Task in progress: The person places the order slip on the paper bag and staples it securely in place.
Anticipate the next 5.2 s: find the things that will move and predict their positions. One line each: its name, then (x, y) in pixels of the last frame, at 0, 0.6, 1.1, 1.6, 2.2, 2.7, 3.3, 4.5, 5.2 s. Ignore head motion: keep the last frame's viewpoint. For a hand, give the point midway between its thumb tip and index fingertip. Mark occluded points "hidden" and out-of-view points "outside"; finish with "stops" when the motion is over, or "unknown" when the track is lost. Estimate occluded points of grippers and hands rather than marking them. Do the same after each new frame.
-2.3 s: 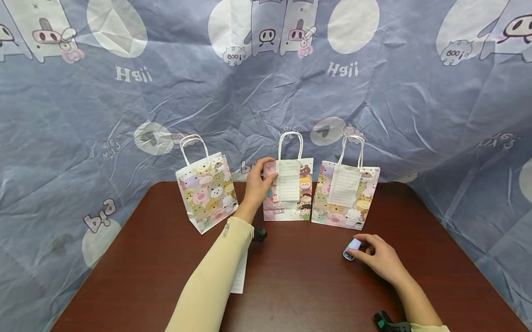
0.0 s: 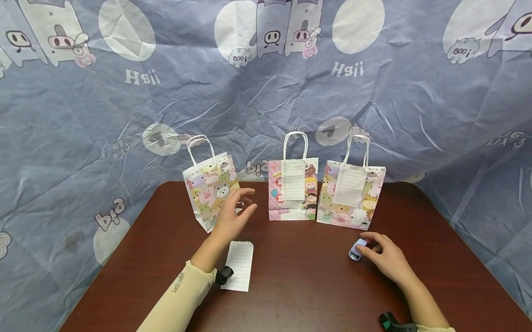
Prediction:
left hand: (261, 199) (242, 226) (240, 238) (240, 247) (238, 255) stops
right hand: (364, 241) (368, 228) (353, 210) (326, 190) (289, 176) (260, 167) (241, 162) (227, 160) (228, 161)

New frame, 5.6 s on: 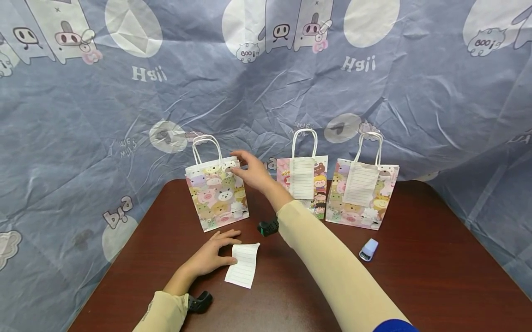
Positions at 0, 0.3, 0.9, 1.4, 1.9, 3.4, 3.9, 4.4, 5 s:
animal-print paper gift bag: (217, 194) (217, 194) (220, 196) (225, 198) (230, 202) (282, 218) (295, 221) (300, 222) (302, 222)
white lined order slip: (242, 265) (240, 262) (241, 259) (240, 257) (240, 256) (258, 258) (262, 251) (288, 235) (299, 212)
left hand: (245, 252) (244, 252) (242, 251) (243, 249) (242, 247) (258, 245) (261, 240) (286, 225) (296, 203)
right hand: (236, 160) (237, 163) (242, 169) (248, 173) (253, 176) (309, 190) (324, 191) (328, 189) (328, 195)

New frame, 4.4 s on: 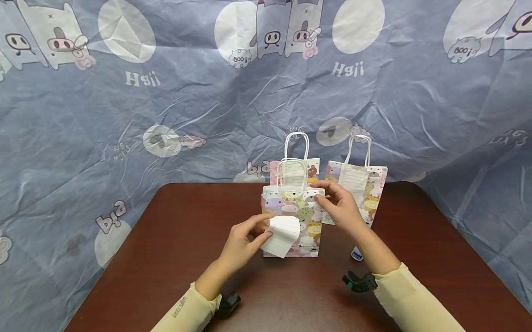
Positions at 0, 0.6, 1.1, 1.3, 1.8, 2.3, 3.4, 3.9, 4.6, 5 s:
white lined order slip: (281, 235) (291, 213) stops
left hand: (278, 226) (288, 205) (290, 201) (289, 202) (289, 202) (283, 181) (289, 197) stops
right hand: (319, 190) (319, 195) (316, 196) (315, 196) (314, 197) (314, 198) (314, 198) (314, 197) (315, 198) (330, 189)

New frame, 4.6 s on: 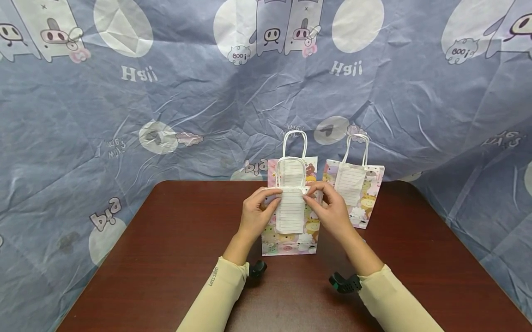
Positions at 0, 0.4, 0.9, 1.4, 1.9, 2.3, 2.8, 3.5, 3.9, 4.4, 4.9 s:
right hand: (314, 197) (329, 187) (346, 197) (356, 211) (365, 225) (368, 231) (364, 237) stops

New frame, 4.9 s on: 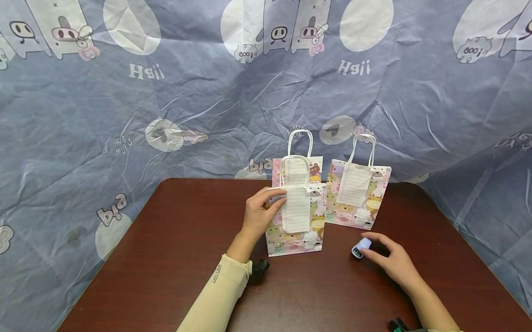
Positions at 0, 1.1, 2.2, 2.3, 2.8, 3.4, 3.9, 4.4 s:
small light-blue stapler: (362, 247) (361, 232) (361, 214) (360, 214) (349, 209) (341, 204) (336, 201) (328, 196)
right hand: (368, 242) (368, 232) (367, 213) (366, 213) (357, 210) (346, 207) (340, 204) (331, 198)

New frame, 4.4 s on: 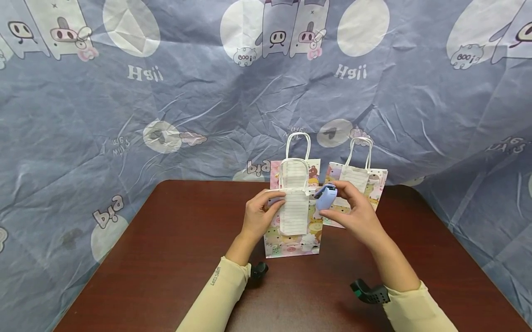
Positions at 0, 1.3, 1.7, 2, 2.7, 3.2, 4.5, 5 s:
small light-blue stapler: (326, 197) (299, 186) stops
right hand: (329, 200) (302, 188) (300, 187) (300, 189) (298, 187) (299, 192) stops

